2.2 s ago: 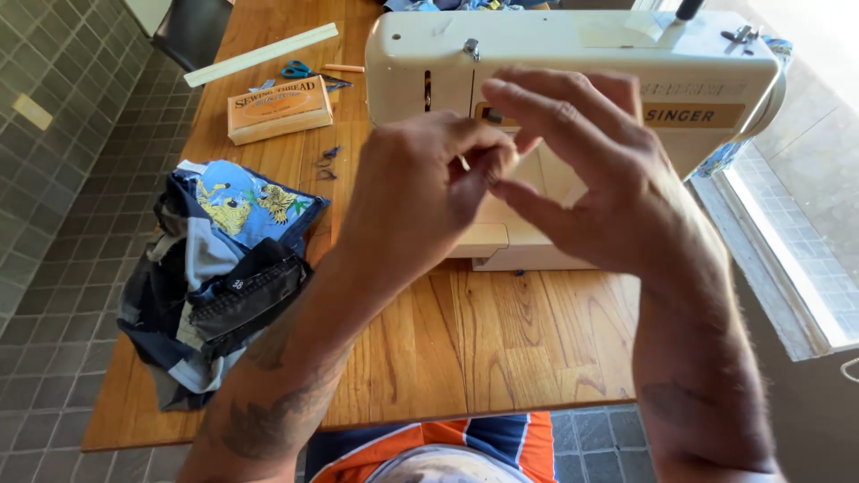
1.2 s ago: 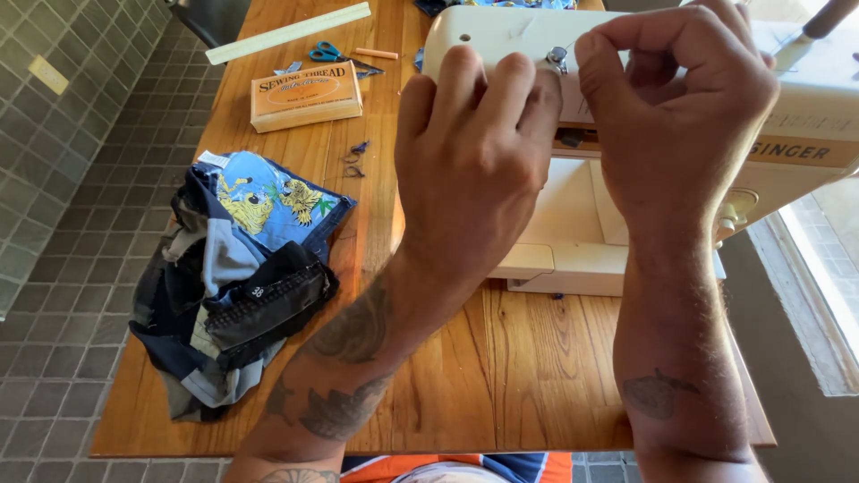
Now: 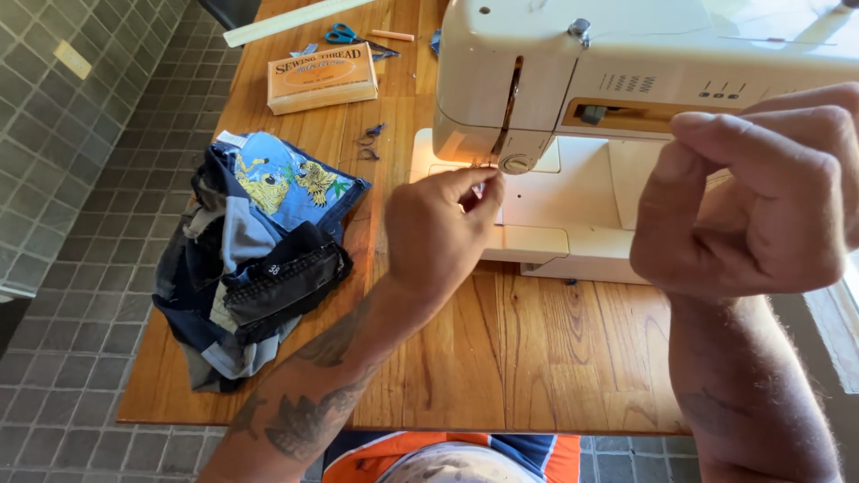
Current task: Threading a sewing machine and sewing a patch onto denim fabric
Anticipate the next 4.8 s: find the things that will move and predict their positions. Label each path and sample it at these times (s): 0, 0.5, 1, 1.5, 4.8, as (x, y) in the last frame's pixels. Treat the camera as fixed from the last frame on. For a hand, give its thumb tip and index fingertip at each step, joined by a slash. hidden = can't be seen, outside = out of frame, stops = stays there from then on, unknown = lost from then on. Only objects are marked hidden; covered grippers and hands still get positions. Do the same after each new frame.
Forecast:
thin dark sewing thread: (544, 154) (526, 127) (520, 132) (521, 113) (511, 122)
left hand: (500, 179)/(495, 176) (451, 99)/(439, 123) (523, 110)/(492, 106) (497, 94)/(488, 87) (504, 102)/(494, 103)
right hand: (694, 131)/(691, 131) (574, 103)/(571, 112) (505, 159)/(539, 73) (551, 117)/(548, 126) unknown

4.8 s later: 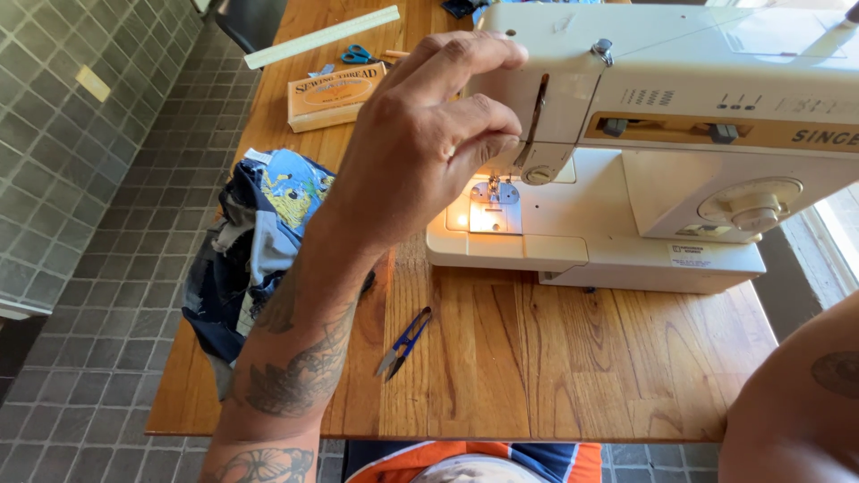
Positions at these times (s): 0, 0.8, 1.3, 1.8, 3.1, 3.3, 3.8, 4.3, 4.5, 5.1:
thin dark sewing thread: (528, 142) (525, 143) (544, 134) (555, 124) (559, 124) (552, 120) (556, 112) (562, 102) (555, 100) (552, 98)
left hand: (521, 123)/(511, 124) (516, 129)/(507, 128) (543, 113)/(530, 111) (554, 114)/(547, 102) (555, 114)/(542, 108) (545, 115)/(536, 104) (539, 110)/(523, 94) (524, 102)/(522, 84) stops

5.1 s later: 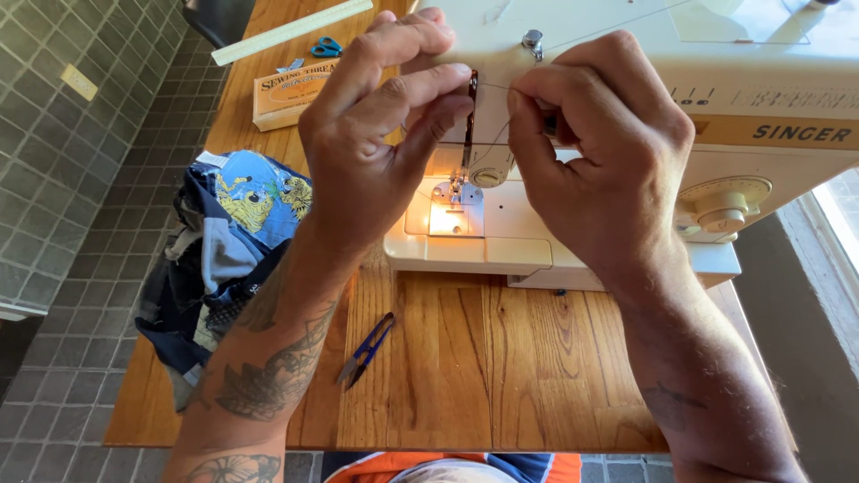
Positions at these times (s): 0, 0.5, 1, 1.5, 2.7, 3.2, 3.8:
thin dark sewing thread: (497, 87) (481, 89) (504, 114) (466, 185) (470, 210) (472, 212) (460, 217)
left hand: (467, 96)/(467, 75) (452, 84)/(459, 81) (409, 114)/(410, 126) (403, 189)/(403, 194) (451, 210)/(459, 204) (465, 207)/(473, 204) (448, 203)/(449, 205)
right hand: (525, 81)/(518, 97) (501, 81)/(501, 94) (563, 75)/(571, 85) (524, 176)/(525, 185) (485, 214)/(485, 217) (483, 220)/(481, 222) (472, 227)/(471, 229)

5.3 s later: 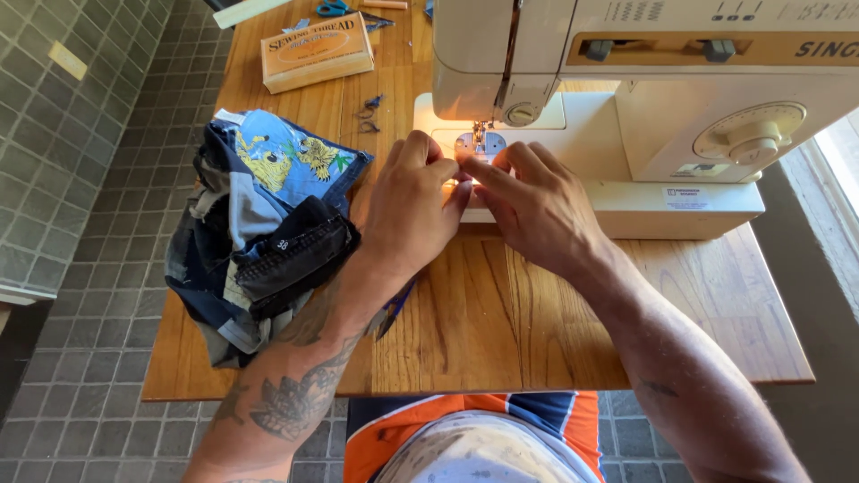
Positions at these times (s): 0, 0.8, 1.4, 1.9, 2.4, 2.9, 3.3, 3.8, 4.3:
thin dark sewing thread: (468, 174) (486, 165) (475, 165) (480, 171) (481, 168) (476, 160) (478, 163) (518, 152) (493, 157)
left hand: (464, 183)/(457, 179) (468, 162)/(467, 159) (476, 173)/(471, 178) (469, 162)/(470, 164) (473, 167)/(480, 155) (468, 164)/(472, 164) (469, 166)/(472, 163) (459, 134)/(436, 122) (466, 145)/(464, 139)
right hand: (481, 182)/(460, 153) (500, 170)/(498, 169) (479, 174)/(480, 164) (493, 174)/(499, 171) (491, 170)/(498, 167) (467, 178)/(483, 151) (481, 165)/(487, 157) (530, 157)/(531, 178) (514, 162)/(513, 165)

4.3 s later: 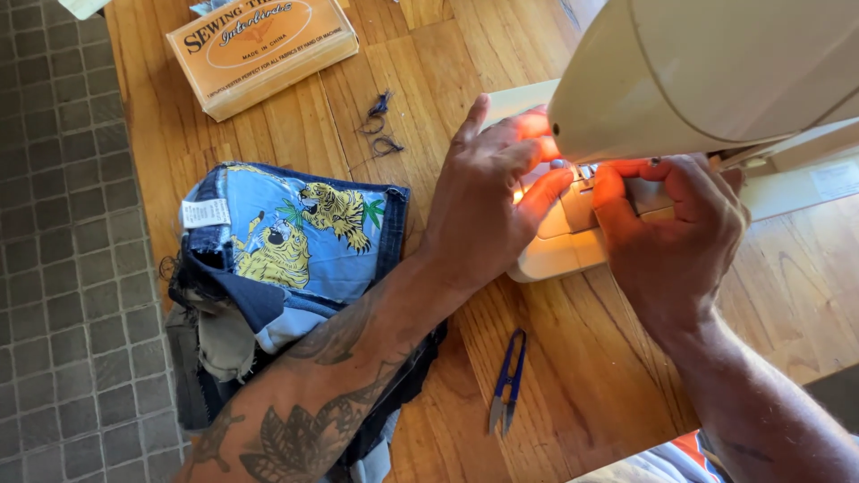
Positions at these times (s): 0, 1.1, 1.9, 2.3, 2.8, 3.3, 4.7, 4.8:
thin dark sewing thread: (591, 172) (731, 261) (679, 261) (663, 262) (648, 263) (653, 168) (594, 172) (593, 172)
right hand: (622, 176)/(630, 185) (735, 294)/(737, 284) (680, 257)/(684, 270) (665, 267)/(681, 261) (657, 244)/(673, 252) (663, 172)/(674, 188) (625, 177)/(623, 189) (630, 175)/(629, 189)

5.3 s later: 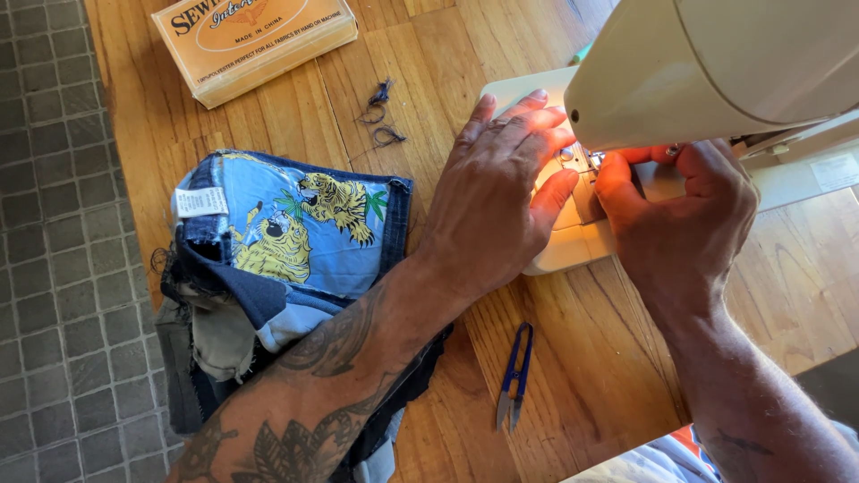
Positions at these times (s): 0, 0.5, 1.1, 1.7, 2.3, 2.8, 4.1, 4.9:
left hand: (571, 176)/(575, 135) (570, 176)/(576, 133) (571, 175)/(577, 133) (571, 176)/(575, 134) (570, 180)/(566, 146) (567, 178)/(558, 154) (567, 180)/(554, 158) (569, 181)/(561, 152)
right hand: (633, 166)/(643, 183) (629, 171)/(636, 189) (628, 170)/(628, 186) (630, 167)/(639, 184) (627, 171)/(633, 192) (619, 181)/(638, 214) (620, 185)/(622, 218) (616, 186)/(601, 210)

